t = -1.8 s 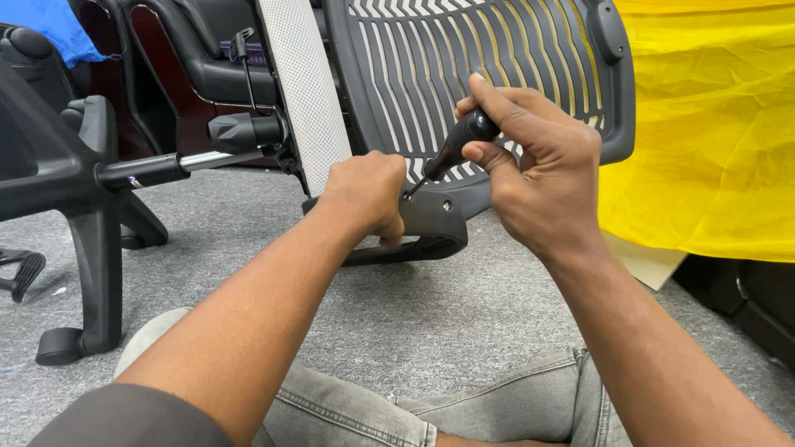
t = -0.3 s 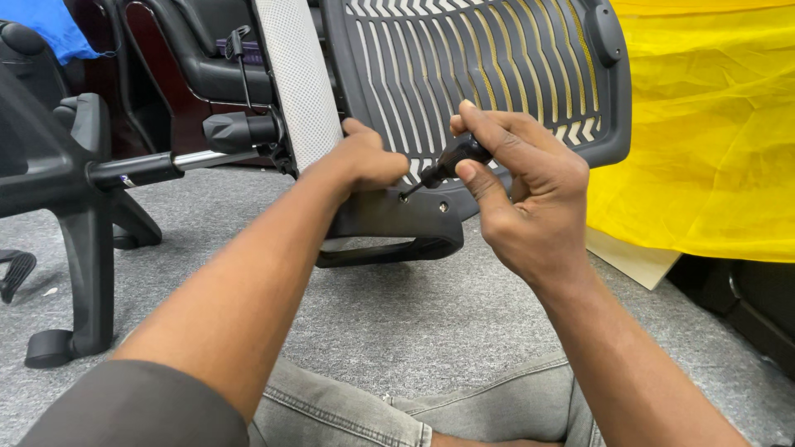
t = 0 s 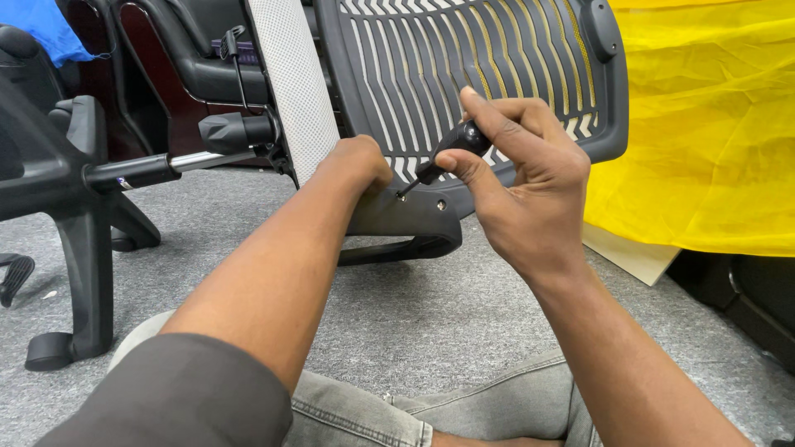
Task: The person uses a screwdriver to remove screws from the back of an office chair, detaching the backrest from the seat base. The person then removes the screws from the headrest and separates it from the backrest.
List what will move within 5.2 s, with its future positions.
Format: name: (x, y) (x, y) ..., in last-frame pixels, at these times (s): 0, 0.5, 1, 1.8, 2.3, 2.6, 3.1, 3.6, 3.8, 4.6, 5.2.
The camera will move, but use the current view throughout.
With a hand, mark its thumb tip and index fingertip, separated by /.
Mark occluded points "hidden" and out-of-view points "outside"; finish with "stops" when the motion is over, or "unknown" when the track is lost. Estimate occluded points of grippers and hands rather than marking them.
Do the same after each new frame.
black-handled screwdriver: (447, 155) (446, 147) (443, 153) (504, 152) (506, 144) (509, 140) (509, 134) (510, 99) (485, 89) (413, 26) outside
black slotted chair backrest: (472, 68) (469, 67) (469, 67) (480, 83) (487, 100) (504, 116) (513, 160) (506, 151) (494, 147) (505, 161) (506, 159)
office chair with grey mesh seat: (294, 89) (294, 89) (294, 89) (290, 112) (278, 130) (273, 153) (254, 178) (247, 170) (237, 171) (170, 154) (121, 136)
left hand: (375, 187)/(351, 158) (375, 186)/(368, 183) (373, 186)/(370, 195) (384, 221)/(340, 180) (391, 252)/(347, 214) (385, 282)/(348, 248) (368, 318)/(327, 269) (371, 247)/(316, 219) (365, 243)/(315, 223) (327, 51)/(299, 71) (319, 50)/(293, 42)
right hand: (438, 156)/(459, 86) (456, 133)/(469, 67) (453, 151)/(463, 88) (551, 125)/(571, 107) (563, 120)/(582, 109) (570, 115)/(591, 103) (572, 109)/(599, 90) (540, 80)/(591, 59) (496, 83)/(557, 46) (403, 36)/outside (356, 2)/outside

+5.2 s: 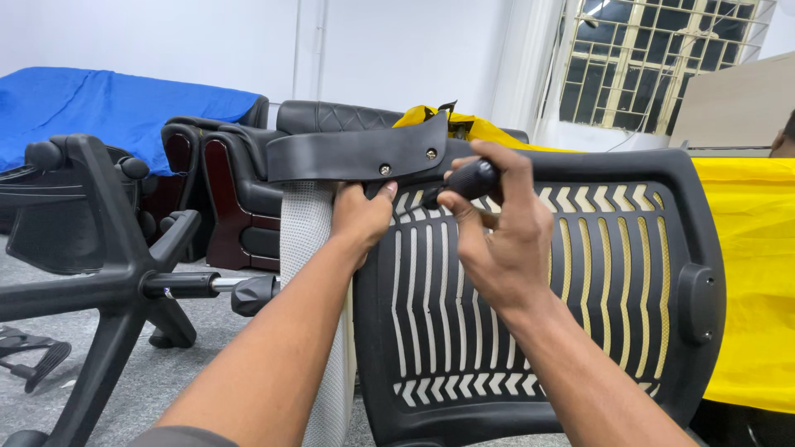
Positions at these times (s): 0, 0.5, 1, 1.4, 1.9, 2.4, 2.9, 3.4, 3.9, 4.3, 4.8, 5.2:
black-handled screwdriver: (455, 186) (445, 157) (441, 151) (419, 139) (439, 140) (432, 149) (431, 142) (433, 134) (422, 131) (425, 142) (425, 132) (409, 133)
left hand: (392, 184)/(371, 173) (401, 186)/(381, 188) (401, 174)/(377, 191) (403, 179)/(383, 190) (400, 174)/(384, 223) (400, 175)/(378, 220) (403, 183)/(375, 207) (396, 185)/(373, 200) (396, 185)/(375, 203) (405, 176)/(378, 205) (410, 181)/(378, 204) (398, 187)/(376, 199)
right hand: (440, 188)/(472, 141) (426, 162)/(470, 112) (414, 153)/(459, 109) (410, 137)/(422, 85) (422, 128)/(464, 91) (430, 149)/(440, 108) (404, 153)/(440, 65) (455, 146)/(463, 42) (440, 140)/(428, 60) (400, 148)/(434, 91) (408, 145)/(435, 59) (388, 156)/(416, 68)

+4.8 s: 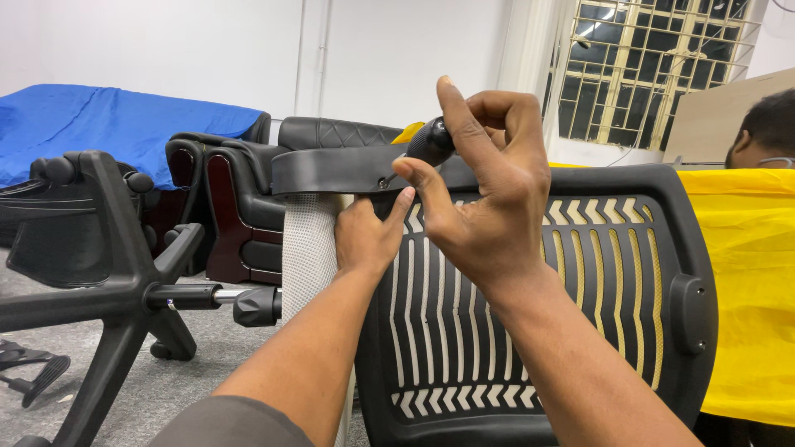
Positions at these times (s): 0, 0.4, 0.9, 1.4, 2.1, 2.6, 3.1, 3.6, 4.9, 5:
black-handled screwdriver: (425, 147) (411, 147) (405, 154) (396, 142) (402, 147) (402, 166) (401, 151) (402, 151) (398, 146) (410, 146)
left hand: (410, 191)/(380, 213) (398, 196)/(377, 207) (395, 195)/(375, 201) (394, 195)/(375, 206) (395, 198)/(371, 210) (396, 183)/(372, 206) (392, 177)/(374, 201) (398, 187)/(374, 211) (402, 208)/(380, 201) (403, 206)/(380, 204)
right hand: (409, 158)/(434, 82) (391, 167)/(416, 90) (397, 166)/(405, 105) (388, 158)/(384, 90) (411, 149)/(399, 88) (388, 176)/(394, 118) (386, 161)/(400, 107) (380, 175)/(405, 106) (389, 156)/(402, 93) (402, 149)/(414, 86)

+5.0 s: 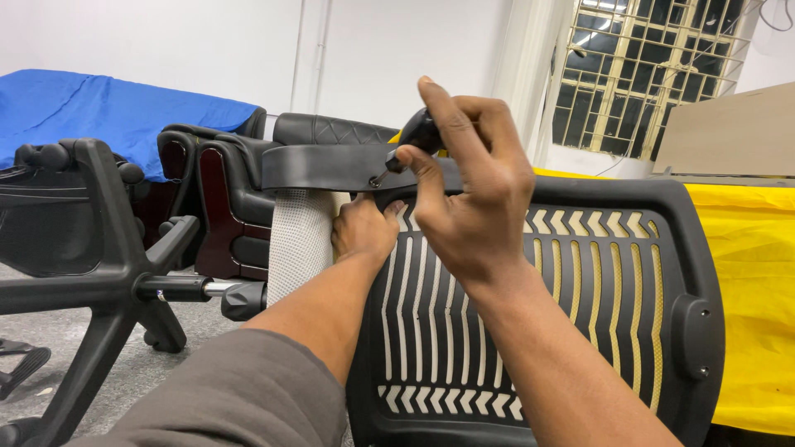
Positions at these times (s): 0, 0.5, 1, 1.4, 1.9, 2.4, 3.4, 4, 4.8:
black-handled screwdriver: (412, 140) (513, 230) (501, 344) (484, 334) (518, 370) (559, 403) (556, 393) outside outside
black slotted chair backrest: (528, 313) (523, 313) (531, 313) (535, 305) (540, 301) (531, 306) (472, 333) (465, 336) (509, 319)
small metal screw: (374, 181) (392, 180) stops
left hand: (401, 203)/(378, 201) (402, 205)/(372, 204) (400, 204)/(365, 201) (404, 208)/(365, 198) (408, 262)/(363, 219) (402, 331)/(418, 270) (420, 327)/(420, 284) (392, 334)/(365, 297) (402, 334)/(382, 293)
right hand: (404, 144)/(419, 80) (563, 158)/(564, 138) (515, 285)/(513, 277) (528, 303)/(521, 298) (563, 319)/(556, 324) (609, 340)/(601, 347) (606, 396)/(591, 409) (528, 437)/outside (529, 423)/(534, 436)

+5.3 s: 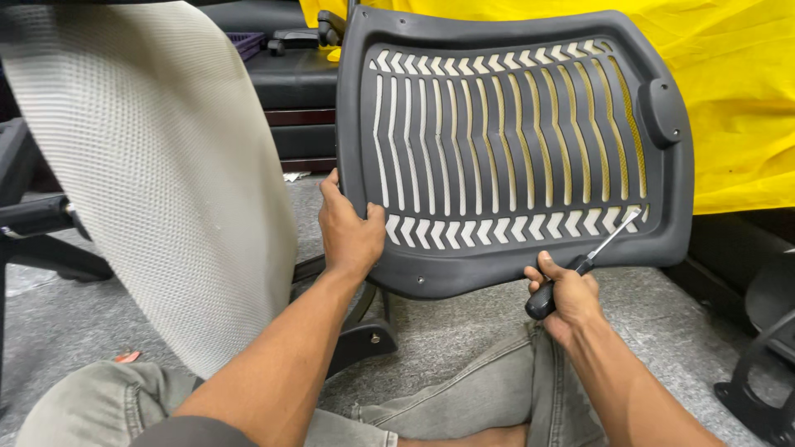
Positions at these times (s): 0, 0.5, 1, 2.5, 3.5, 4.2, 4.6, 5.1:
black-handled screwdriver: (574, 269) (739, 252) outside (774, 205) (626, 234) (535, 257) (498, 278) (461, 298)
black slotted chair backrest: (509, 149) (638, 139) (688, 152) (655, 177) (619, 228) stops
left hand: (370, 205)/(339, 170) (488, 225)/(449, 200) (562, 257)/(538, 249) (604, 264)/(581, 261) (537, 250)/(530, 250) (448, 242)/(441, 240) (391, 262)/(392, 264) (391, 273)/(392, 281)
right hand: (543, 254)/(546, 257) (683, 241)/(713, 229) (759, 207)/(794, 191) (748, 208)/(781, 184) (609, 230)/(607, 238) (525, 254)/(531, 256) (490, 269)/(500, 275) (454, 296)/(466, 287)

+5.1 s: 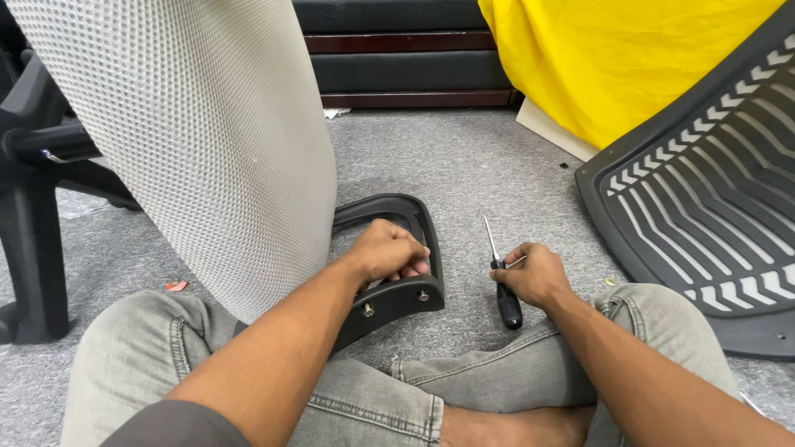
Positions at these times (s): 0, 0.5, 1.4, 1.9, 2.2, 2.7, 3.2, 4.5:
black-handled screwdriver: (502, 281) (495, 284) hidden hidden (471, 249) stops
small metal screw: (424, 296) (424, 296) (424, 296) (426, 292) (427, 293) (427, 295) (433, 291) (446, 276)
left hand: (425, 250)/(425, 259) (440, 256)/(432, 264) (432, 256)/(426, 263) (429, 254)/(427, 260) (432, 253)/(432, 258) (432, 254)/(433, 260) (432, 253)/(432, 258) (431, 240)/(433, 245)
right hand: (493, 277)/(508, 268) (483, 284)/(501, 275) (441, 278)/(444, 260) (427, 300)/(433, 286) (422, 306)/(431, 291) (425, 300)/(431, 293) (434, 300)/(435, 283) (446, 280)/(450, 274)

